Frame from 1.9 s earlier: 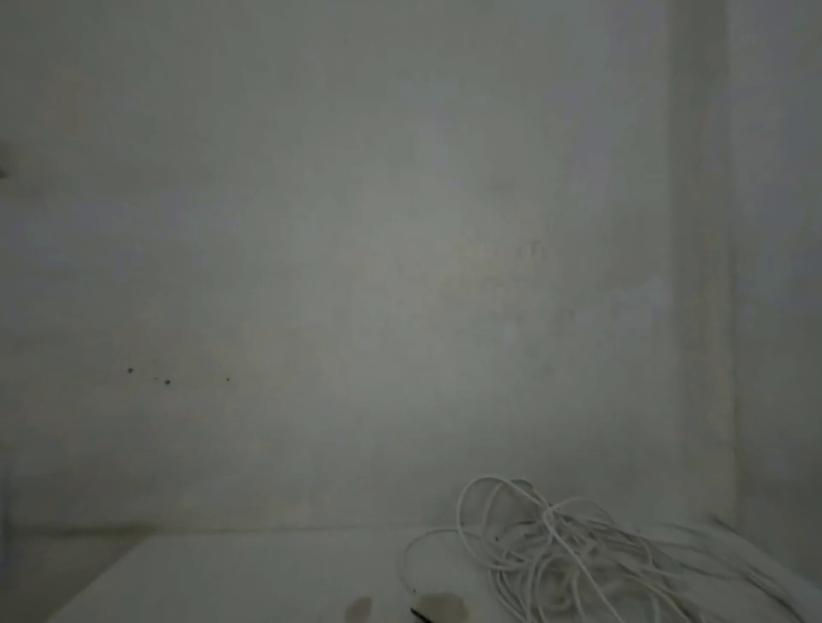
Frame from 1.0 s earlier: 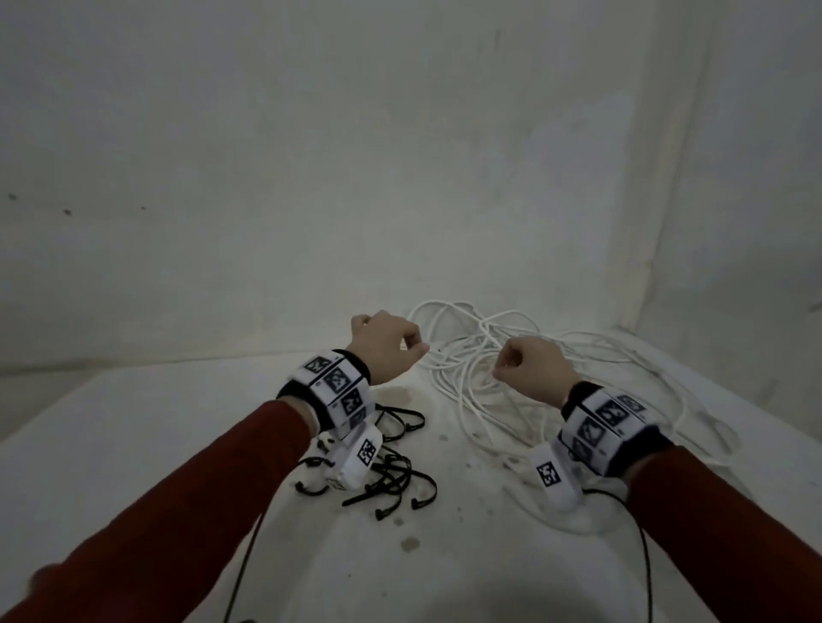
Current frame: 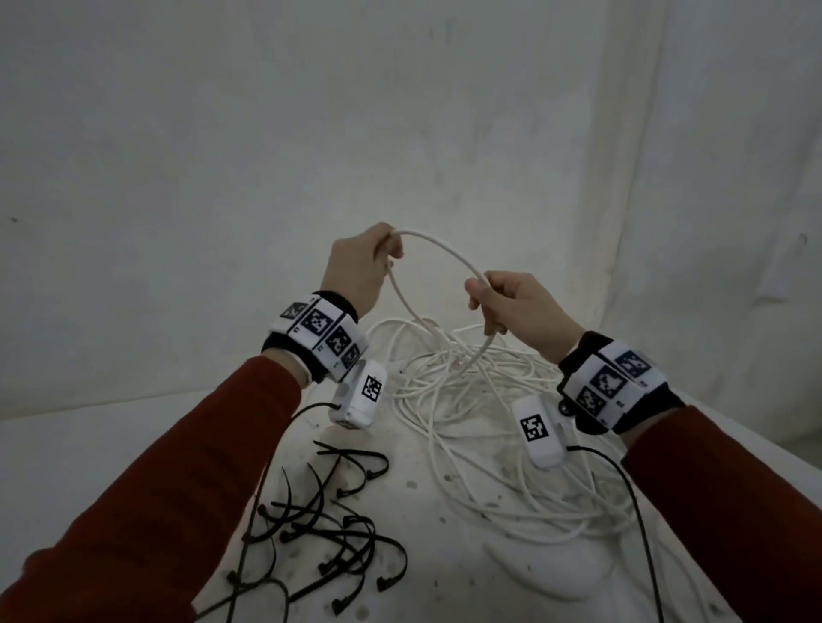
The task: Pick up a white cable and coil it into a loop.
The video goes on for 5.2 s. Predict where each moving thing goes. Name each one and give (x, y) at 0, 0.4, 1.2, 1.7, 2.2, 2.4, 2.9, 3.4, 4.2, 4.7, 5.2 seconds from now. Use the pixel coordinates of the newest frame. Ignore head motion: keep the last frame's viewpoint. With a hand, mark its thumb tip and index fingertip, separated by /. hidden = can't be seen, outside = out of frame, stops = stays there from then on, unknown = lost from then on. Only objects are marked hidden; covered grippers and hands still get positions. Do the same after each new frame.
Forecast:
short white cable: (439, 244) (347, 216) (260, 204) (254, 196) (257, 234) (290, 246) (315, 313) (270, 294) (334, 228) (301, 220) (295, 292)
left hand: (389, 237)/(396, 253) (225, 160)/(244, 177) (167, 252)/(149, 231) (181, 178)/(189, 195) (85, 179)/(93, 189) (133, 286)/(157, 263) (226, 302)/(242, 308) (197, 277)/(212, 275) (216, 359)/(249, 298) (225, 316)/(222, 317) (178, 281)/(210, 270)
right hand: (468, 280)/(474, 307) (442, 363)/(451, 385) (320, 168)/(338, 171) (279, 215)/(287, 230) (373, 270)/(386, 300) (416, 197)/(398, 184) (286, 254)/(271, 260) (250, 279)/(301, 343) (391, 172)/(387, 206) (261, 231)/(264, 265) (293, 260)/(327, 324)

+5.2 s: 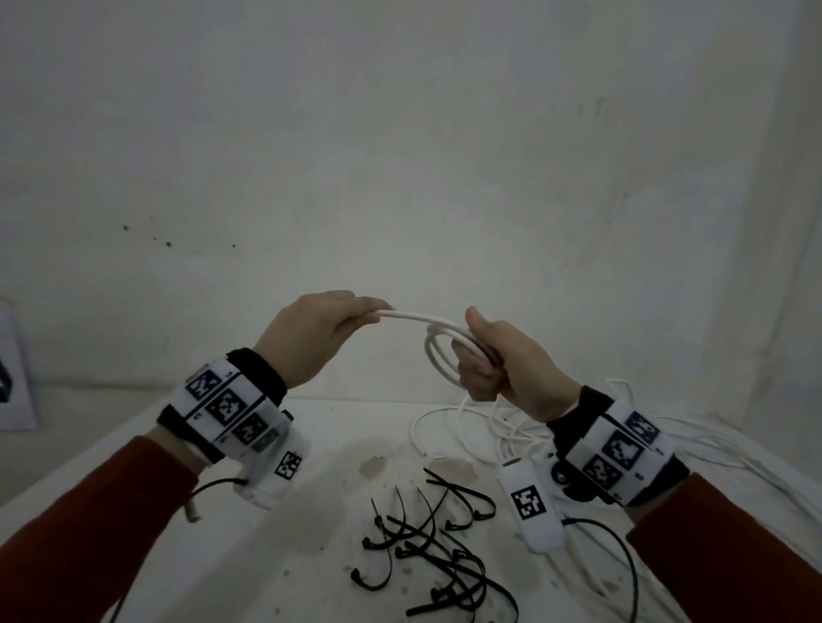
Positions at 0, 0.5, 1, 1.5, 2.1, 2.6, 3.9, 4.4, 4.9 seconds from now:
short white cable: (439, 329) (490, 292) (521, 288) (444, 360) (456, 347) (414, 330) (434, 349) (444, 357) (437, 388)
left hand: (379, 311)/(391, 304) (376, 369)/(422, 329) (402, 370)/(420, 370) (413, 325)/(431, 320) (430, 303)/(456, 340) (373, 278)/(385, 315) (394, 304)/(411, 335) (397, 318)/(409, 354) (403, 363)/(425, 369)
right hand: (469, 305)/(491, 364) (564, 264)/(557, 303) (496, 290)/(489, 319) (464, 310)/(480, 385) (512, 286)/(489, 343) (444, 343)/(440, 364) (443, 361)/(440, 354) (473, 351)/(449, 352) (447, 360)/(437, 368)

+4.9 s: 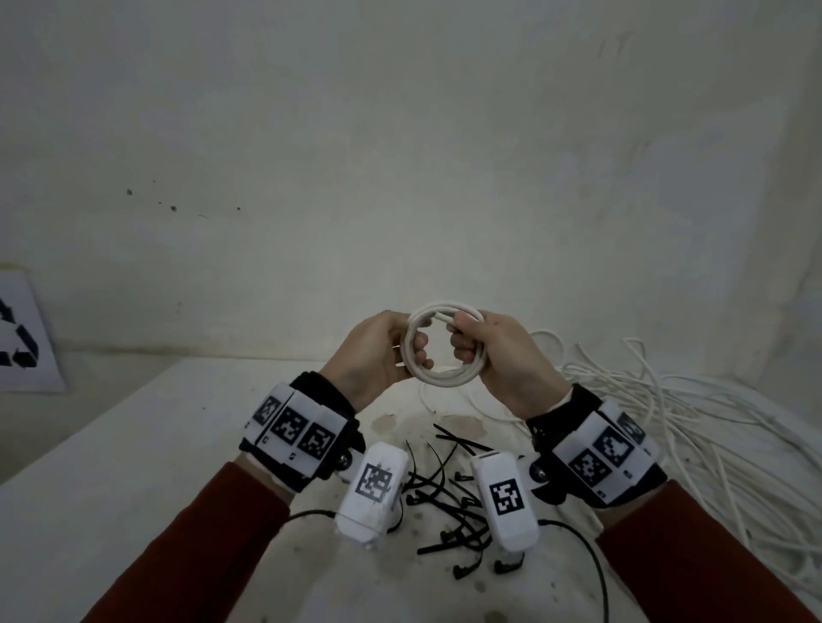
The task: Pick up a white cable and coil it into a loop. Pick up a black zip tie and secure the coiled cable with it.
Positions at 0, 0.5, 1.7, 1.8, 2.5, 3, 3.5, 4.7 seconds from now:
short white cable: (444, 343) (447, 351) (379, 419) (378, 414) (379, 391) (406, 389) (419, 415) (424, 427)
black zip tie: hidden hidden (449, 446) (450, 446) (422, 408) (404, 353) (416, 380) (422, 372)
left hand: (410, 319)/(432, 325) (438, 311)/(443, 316) (372, 378)/(372, 389) (368, 375)/(366, 386) (366, 353)/(362, 367) (396, 345)/(392, 356) (416, 371)/(409, 384) (410, 380)/(402, 397)
right hand: (455, 315)/(444, 323) (465, 316)/(477, 308) (460, 467)/(456, 465) (465, 471)/(456, 468) (454, 388)/(445, 375) (422, 370)/(431, 356) (430, 360)/(436, 351) (447, 367)/(442, 355)

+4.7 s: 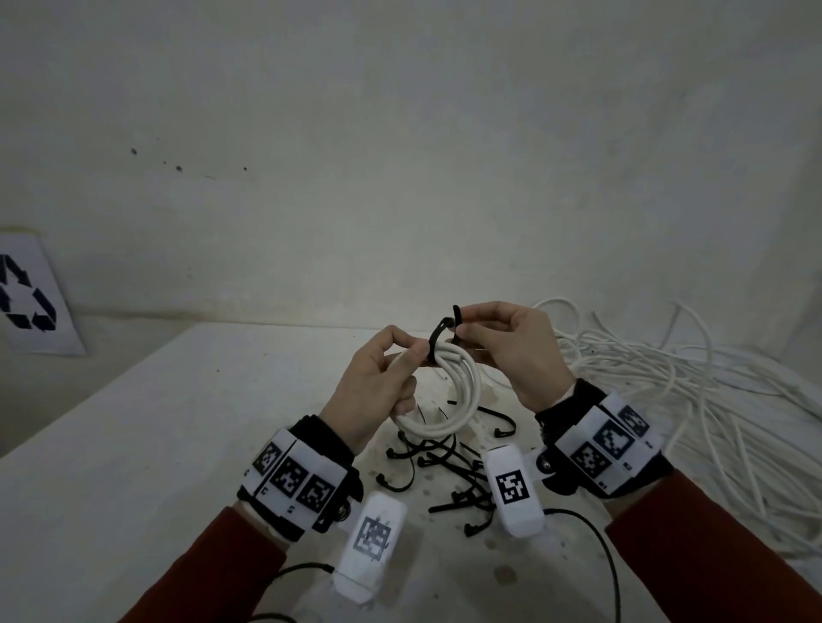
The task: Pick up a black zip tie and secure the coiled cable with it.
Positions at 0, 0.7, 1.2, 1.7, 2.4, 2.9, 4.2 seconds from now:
short white cable: (438, 389) (440, 378) (446, 367) (441, 375) (446, 376) (434, 365) (429, 342)
black zip tie: (437, 334) (434, 328) (432, 316) (447, 329) (461, 334) (454, 332) (454, 328)
left hand: (423, 343)/(416, 359) (421, 334)/(419, 345) (420, 325)/(416, 336) (429, 332)/(423, 343) (435, 334)/(433, 342) (437, 336)/(435, 341) (430, 323)/(432, 316)
right hand: (461, 330)/(457, 318) (462, 318)/(454, 307) (467, 310)/(457, 303) (462, 303)/(462, 315) (482, 320)/(491, 300) (468, 320)/(461, 335) (459, 328)/(432, 343)

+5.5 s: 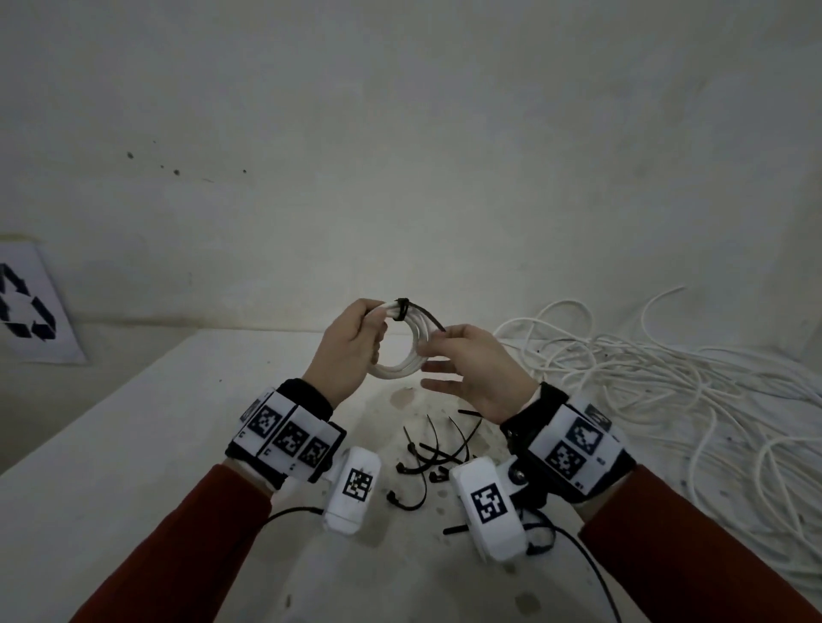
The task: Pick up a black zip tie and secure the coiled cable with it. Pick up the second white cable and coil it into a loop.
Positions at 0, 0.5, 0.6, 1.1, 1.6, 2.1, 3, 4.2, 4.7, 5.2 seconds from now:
short white cable: (398, 340) (308, 335) (291, 335) (244, 335) (248, 338) (255, 343) stops
black zip tie: (410, 307) (307, 317) (290, 318) (248, 318) stops
long white cable: hidden hidden hidden hidden hidden (531, 319) (565, 183) (417, 162) (416, 174) (422, 183)
left hand: (378, 305)/(394, 313) (293, 332)/(302, 334) (278, 337)/(285, 338) (217, 341)/(220, 341) (275, 327)/(275, 328) (466, 339)/(469, 346) (522, 201)/(526, 234) (270, 208)/(302, 253) (429, 160)/(426, 198) (257, 104)/(263, 136)
right hand: (416, 348)/(427, 335) (327, 336)/(332, 332) (306, 335)/(312, 332) (256, 347)/(268, 349) (290, 326)/(284, 326) (532, 367)/(530, 353) (565, 284)/(581, 245) (550, 147)/(539, 167) (428, 156)/(446, 155) (576, 274)/(584, 291)

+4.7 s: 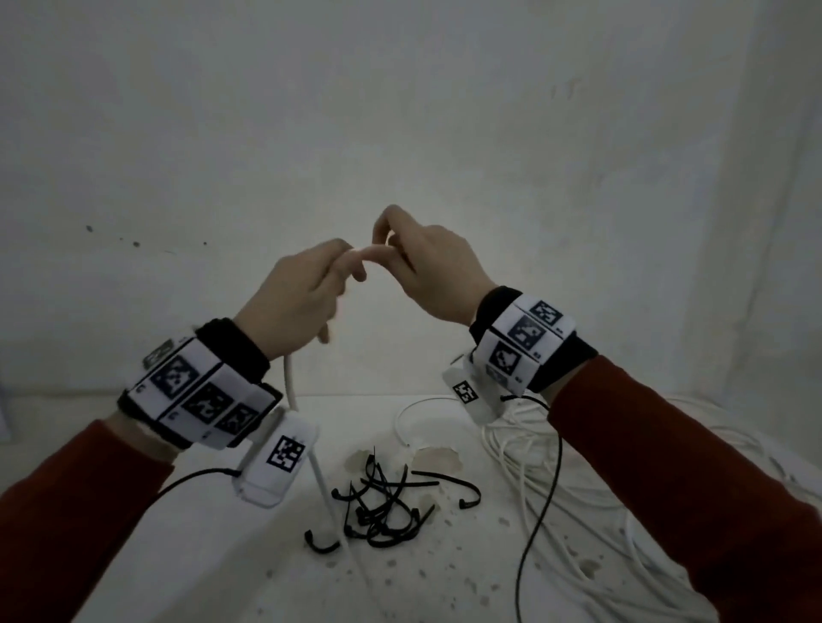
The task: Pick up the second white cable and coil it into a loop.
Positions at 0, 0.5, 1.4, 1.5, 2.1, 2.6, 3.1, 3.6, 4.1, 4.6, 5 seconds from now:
long white cable: (357, 256) (367, 260) (410, 300) (401, 306) (469, 314) (461, 306) (448, 332) (421, 357) (325, 276) (337, 276) (345, 320)
left hand: (362, 250)/(362, 279) (214, 199)/(219, 224) (240, 370)/(213, 353) (278, 340)/(248, 310) (433, 278)/(425, 298) (298, 297)/(291, 313) (184, 359)/(183, 381) (216, 415)/(200, 440) (337, 284)/(346, 315) (169, 218)/(188, 255) (131, 278)/(142, 294)
right hand: (363, 245)/(381, 242) (505, 337)/(514, 351) (522, 251)/(511, 267) (505, 266)/(495, 283) (495, 361)/(509, 355) (638, 316)/(634, 342) (656, 293)/(650, 319) (492, 248)/(486, 270) (341, 260)/(358, 278) (461, 323)/(462, 340) (492, 320)/(533, 347)

